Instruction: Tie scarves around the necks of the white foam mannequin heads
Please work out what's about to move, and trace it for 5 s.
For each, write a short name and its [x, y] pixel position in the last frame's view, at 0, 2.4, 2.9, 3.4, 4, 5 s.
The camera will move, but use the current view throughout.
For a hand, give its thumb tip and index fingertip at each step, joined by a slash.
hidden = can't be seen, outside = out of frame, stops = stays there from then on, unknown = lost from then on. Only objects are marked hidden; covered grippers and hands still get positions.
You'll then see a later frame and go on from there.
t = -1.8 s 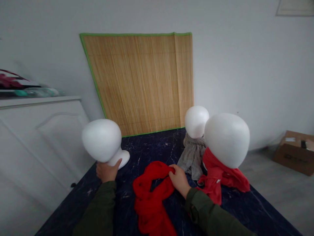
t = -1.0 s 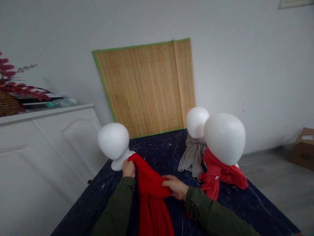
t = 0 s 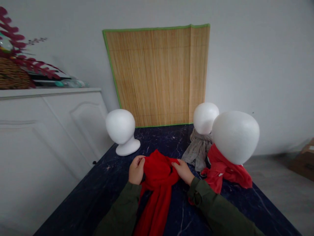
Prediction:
bright red scarf: [158, 180] [158, 125] [150, 144] [139, 169] [152, 173] [157, 174]
left hand: [145, 159]/[147, 158] [128, 163]/[131, 155] unknown

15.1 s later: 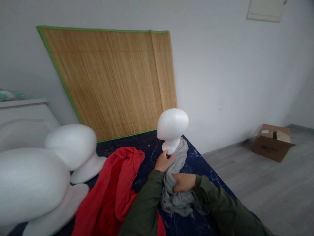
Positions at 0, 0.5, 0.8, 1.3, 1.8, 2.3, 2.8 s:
gray scarf: [177, 184] [185, 188] [168, 231] outside outside outside outside
left hand: [174, 158]/[170, 151] [184, 164]/[190, 161] [142, 205]/[155, 192] [95, 199]/[93, 187] [108, 199]/[109, 188] [129, 188]/[127, 176] [121, 183]/[118, 171]
right hand: [175, 194]/[169, 196] [187, 152]/[180, 166] [192, 166]/[185, 161] [138, 143]/[135, 137] [170, 149]/[177, 144] stops

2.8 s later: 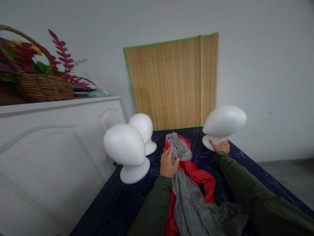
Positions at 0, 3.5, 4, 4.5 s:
white foam mannequin head: [223, 125] [66, 209] [58, 202] [58, 202]
left hand: [178, 159]/[173, 150] outside/[101, 231] unknown
right hand: [211, 140]/[221, 139] outside/[118, 226] [200, 165]/[199, 165] [190, 184]/[192, 188]

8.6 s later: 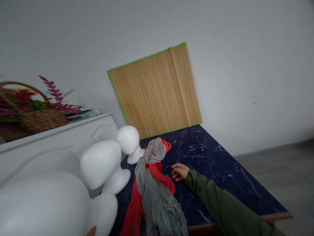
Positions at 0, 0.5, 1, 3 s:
gray scarf: [152, 187] [152, 187] [150, 183] outside
right hand: [173, 169]/[172, 167] [179, 176]/[179, 156] [187, 170]/[192, 147] outside

